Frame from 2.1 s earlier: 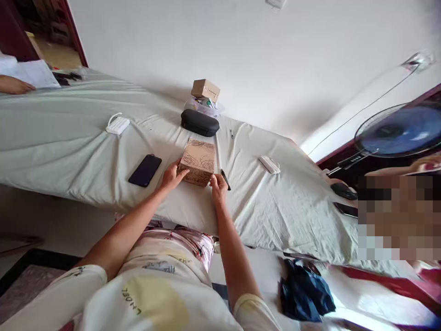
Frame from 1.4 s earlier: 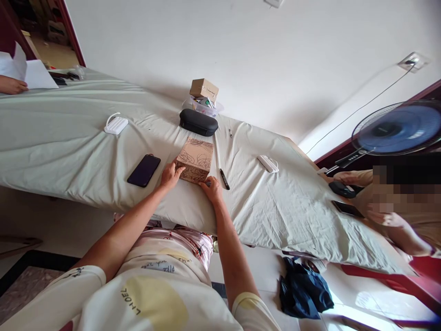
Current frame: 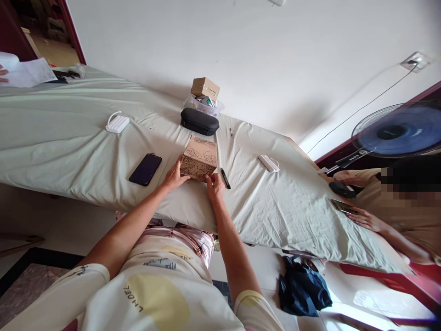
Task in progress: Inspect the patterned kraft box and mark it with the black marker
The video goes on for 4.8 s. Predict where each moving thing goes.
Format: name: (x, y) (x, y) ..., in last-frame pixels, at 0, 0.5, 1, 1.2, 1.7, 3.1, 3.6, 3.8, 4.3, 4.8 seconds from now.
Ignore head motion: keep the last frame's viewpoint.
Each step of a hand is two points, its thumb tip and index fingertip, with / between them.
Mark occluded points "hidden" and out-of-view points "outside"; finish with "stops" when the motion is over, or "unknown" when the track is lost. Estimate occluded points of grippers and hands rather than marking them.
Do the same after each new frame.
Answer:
patterned kraft box: (200, 158) (203, 159) (198, 153) (201, 156) (204, 156) (209, 157) (208, 157) (206, 159) (205, 159) (203, 157)
left hand: (189, 176)/(183, 155) (188, 174)/(187, 156) (187, 169)/(186, 159) (184, 168)/(186, 157) (183, 169)/(189, 159) (189, 178)/(192, 172) (192, 178)/(193, 169) (189, 175)/(189, 173) (186, 173)/(185, 176) (185, 171)/(184, 175)
right hand: (207, 175)/(209, 178) (216, 174)/(217, 168) (207, 174)/(208, 173) (203, 175)/(204, 181) (217, 174)/(220, 165) (208, 175)/(207, 166) (208, 176)/(204, 166) (210, 177)/(207, 166) (211, 177)/(220, 163) unknown

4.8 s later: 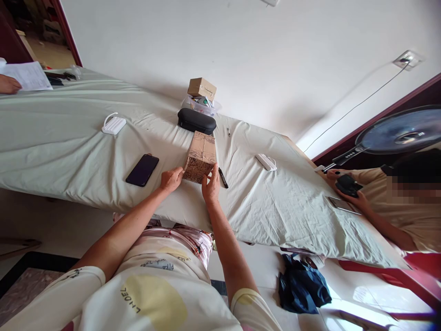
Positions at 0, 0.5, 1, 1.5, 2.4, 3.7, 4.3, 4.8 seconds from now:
left hand: (182, 172)/(181, 176) (181, 171)/(180, 176) (179, 169)/(179, 174) (180, 170)/(178, 174) (183, 172)/(181, 172) (180, 172)/(185, 158) (182, 173)/(185, 161) (181, 173)/(183, 158)

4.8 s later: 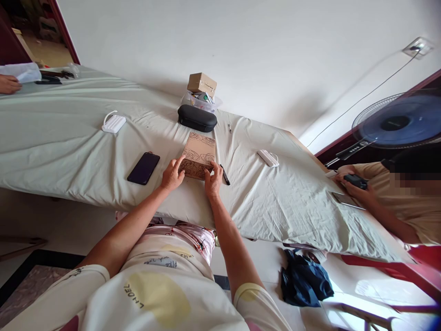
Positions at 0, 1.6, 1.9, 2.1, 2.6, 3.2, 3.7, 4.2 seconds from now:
dark smartphone: (143, 168) (154, 168) (157, 166) (156, 167) (163, 165) (203, 185) (191, 181) (147, 164)
left hand: (182, 171)/(184, 156) (144, 166)/(144, 169) (149, 165)/(149, 164) (148, 166)/(148, 164) (157, 171)/(152, 169) (193, 190)/(189, 186) (182, 184)/(178, 181) (140, 162)/(138, 160)
right hand: (207, 170)/(209, 161) (214, 175)/(217, 163) (214, 175)/(218, 163) (214, 175)/(218, 162) (219, 174)/(221, 164) (203, 209)/(201, 196) (203, 205)/(201, 193) (206, 202)/(202, 196)

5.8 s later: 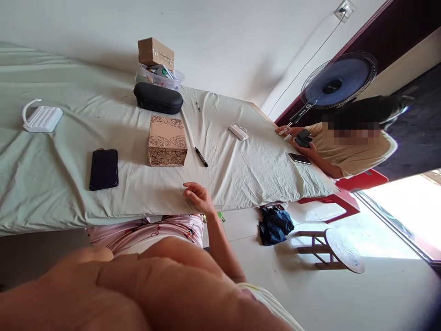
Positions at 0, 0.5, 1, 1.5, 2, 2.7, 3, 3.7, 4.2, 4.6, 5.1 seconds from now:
patterned kraft box: (167, 142) (167, 142) (167, 142) (167, 141) (174, 136) (164, 132) stops
right hand: (186, 191)/(181, 186) (186, 192)/(182, 186) (188, 185)/(185, 182) (183, 146)/(182, 138) (192, 147)/(190, 140) (178, 155)/(177, 150) (178, 156)/(177, 151) (176, 156)/(177, 148) stops

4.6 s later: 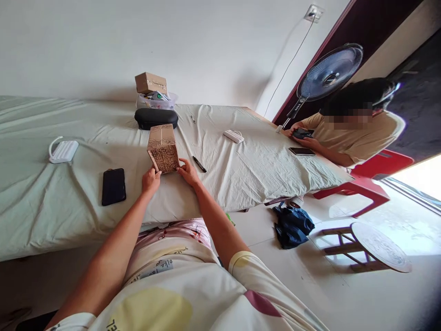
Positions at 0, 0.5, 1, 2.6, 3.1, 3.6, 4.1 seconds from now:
patterned kraft box: (163, 149) (163, 149) (164, 149) (165, 151) (160, 153) (164, 153) (168, 156)
left hand: (159, 172)/(158, 174) (158, 173)/(158, 173) (159, 172)/(158, 173) (154, 167)/(152, 166) (157, 171)/(148, 163) (152, 171)/(145, 159) (163, 166)/(155, 155)

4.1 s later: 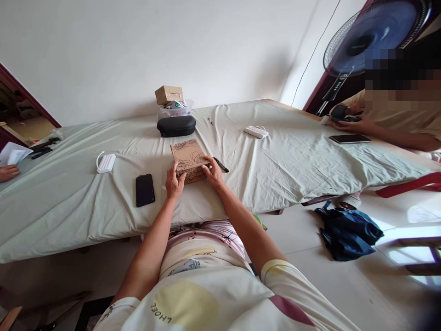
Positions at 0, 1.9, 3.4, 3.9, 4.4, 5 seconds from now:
right hand: (202, 164)/(202, 157) (203, 164)/(204, 155) (202, 163)/(203, 154) (203, 163)/(204, 155) (215, 161)/(215, 161) (227, 158)/(227, 155)

